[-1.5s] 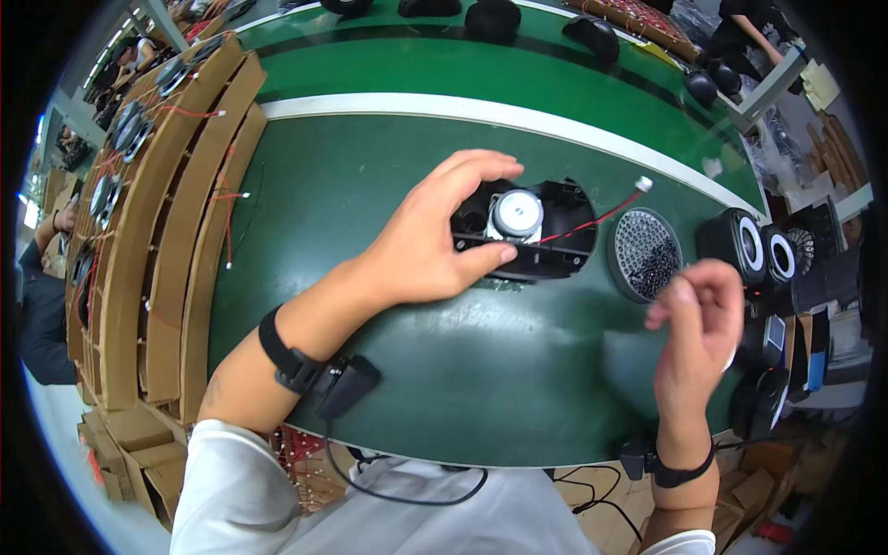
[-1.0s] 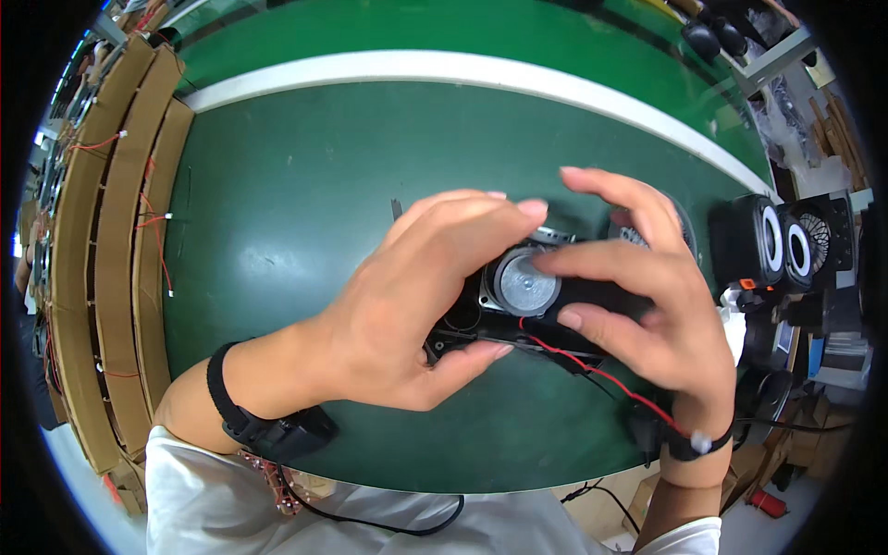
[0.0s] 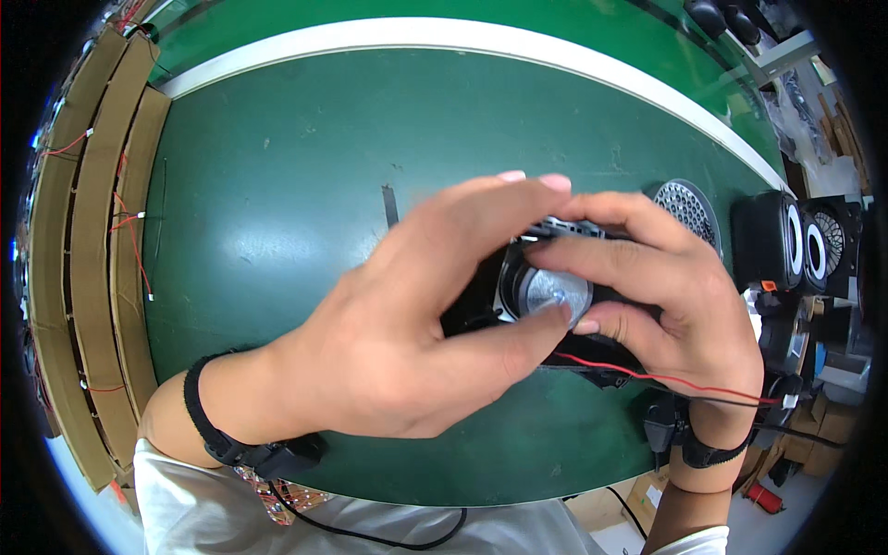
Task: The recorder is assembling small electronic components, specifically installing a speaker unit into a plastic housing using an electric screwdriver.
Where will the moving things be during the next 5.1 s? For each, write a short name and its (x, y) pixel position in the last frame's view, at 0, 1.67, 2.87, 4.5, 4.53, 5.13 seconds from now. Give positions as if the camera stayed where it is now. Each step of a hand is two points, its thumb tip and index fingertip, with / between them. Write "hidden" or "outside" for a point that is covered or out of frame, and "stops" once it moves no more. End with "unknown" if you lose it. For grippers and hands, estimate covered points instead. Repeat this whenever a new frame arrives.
black plastic housing with speaker and red wire: (548, 298) (543, 288) (549, 284) (549, 282) (550, 282) (558, 274)
dark electric screwdriver: (852, 319) (852, 319) (822, 238) (830, 246) (833, 247) hidden
left hand: (512, 360)/(555, 298) (498, 359)/(550, 296) (497, 357)/(545, 284) (492, 356)/(547, 285) (493, 356)/(546, 285) (517, 407)/(556, 331)

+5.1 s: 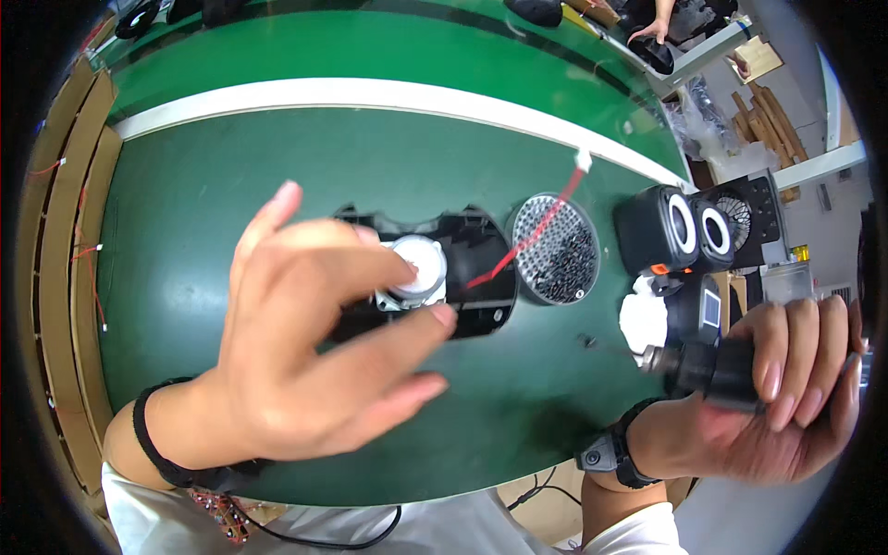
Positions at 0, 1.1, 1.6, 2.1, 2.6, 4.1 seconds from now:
black plastic housing with speaker and red wire: (423, 273) (421, 276) (421, 276) (407, 271) (440, 283) (469, 275)
dark electric screwdriver: (770, 375) (715, 432) (683, 436) (725, 360) (679, 277) (645, 308)
left hand: (412, 388)/(425, 316) (468, 431)/(471, 401) (466, 433)/(466, 403) (385, 366)/(409, 260) (402, 348)/(429, 295) (399, 349)/(452, 279)

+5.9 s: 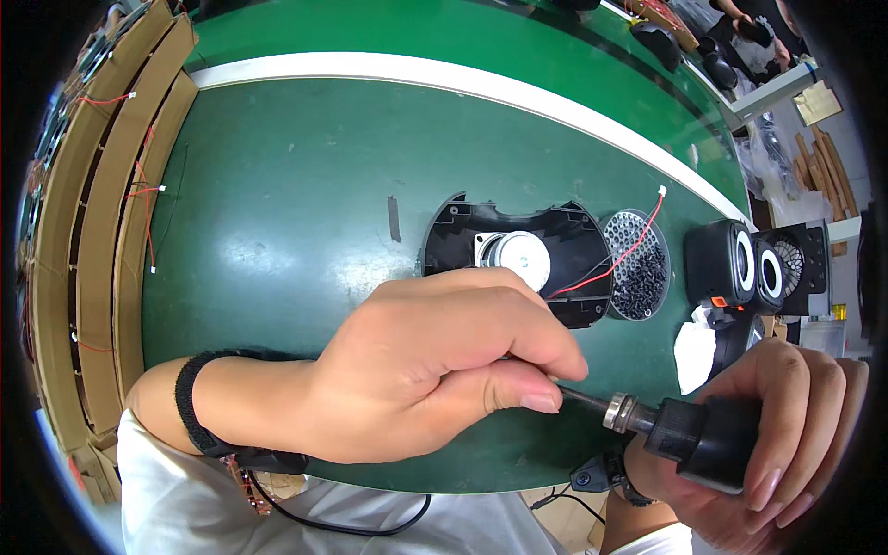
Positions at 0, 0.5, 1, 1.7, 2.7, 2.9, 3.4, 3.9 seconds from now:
black plastic housing with speaker and red wire: (516, 261) (516, 261) (515, 278) (521, 275) (520, 275) (524, 278) (525, 268) (525, 226)
dark electric screwdriver: hidden hidden hidden (646, 210) (614, 192) (595, 181) (661, 112) (853, 292)
left hand: (544, 406)/(567, 368) (542, 417)/(578, 306) (471, 342)/(500, 289) (473, 319)/(508, 291) (466, 328)/(496, 284) (467, 336)/(499, 288) (476, 339)/(512, 278) (481, 288)/(514, 210)

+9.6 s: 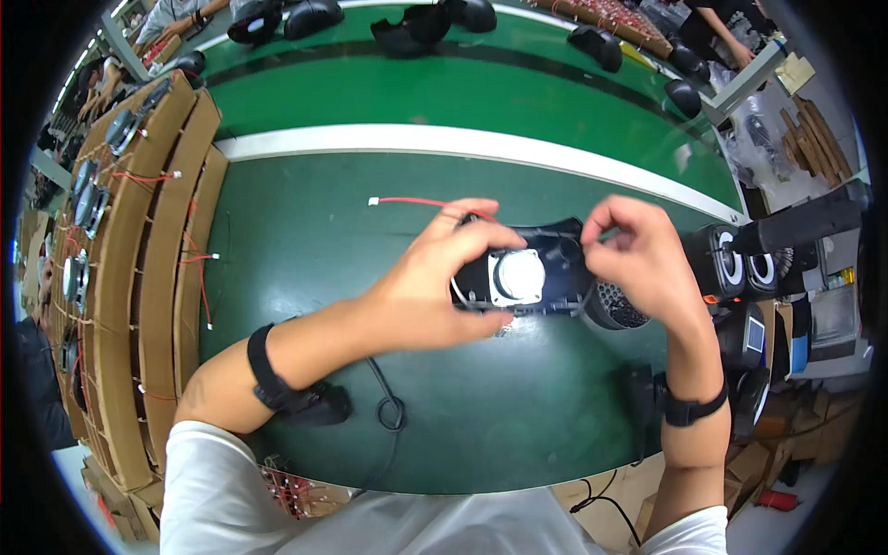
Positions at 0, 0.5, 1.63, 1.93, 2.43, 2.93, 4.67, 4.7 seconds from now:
black plastic housing with speaker and red wire: (522, 269) (524, 303) (522, 305) (498, 288) (504, 287) (517, 291) (524, 285) (526, 286)
dark electric screwdriver: (805, 222) hidden hidden (764, 223) (717, 245) (726, 247) (644, 297) (643, 297)
left hand: (502, 323)/(524, 251) (499, 353)/(528, 262) (486, 362)/(525, 312) (464, 341)/(494, 295) (468, 339)/(494, 292) (482, 343)/(510, 297) (482, 323)/(520, 285) (479, 320)/(517, 285)
right hand: (594, 256)/(592, 245) (547, 338)/(549, 282) unknown

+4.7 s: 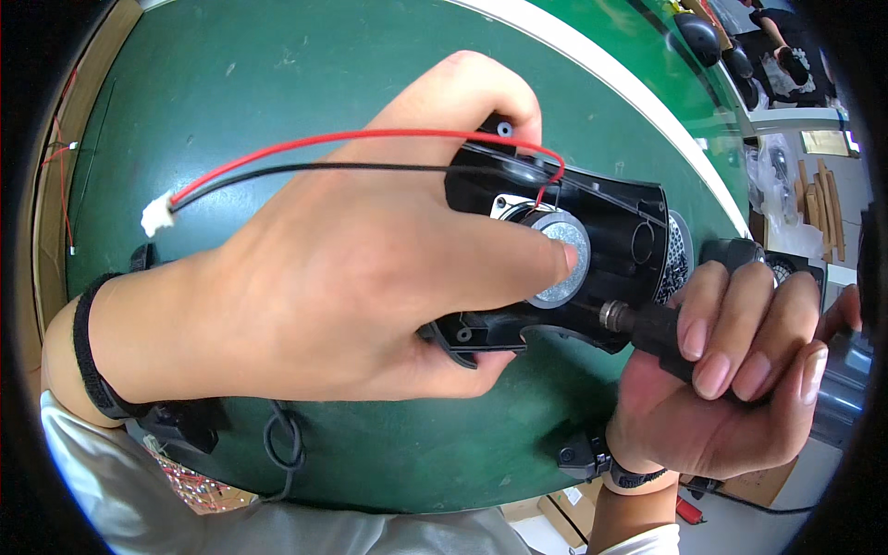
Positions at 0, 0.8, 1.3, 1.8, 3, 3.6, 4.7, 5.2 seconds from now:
black plastic housing with speaker and red wire: (552, 253) (547, 256) (505, 241) (499, 237) (542, 260) (550, 258) stops
dark electric screwdriver: (756, 361) (823, 388) (823, 339) (803, 298) (800, 367) (776, 362) (769, 363) (765, 357)
left hand: (450, 285)/(542, 249) (457, 339)/(559, 289) (455, 370)/(480, 222) (427, 304)/(471, 227) (459, 332)/(533, 264) (485, 308)/(526, 268) (472, 331)/(527, 268) (470, 324)/(533, 270)

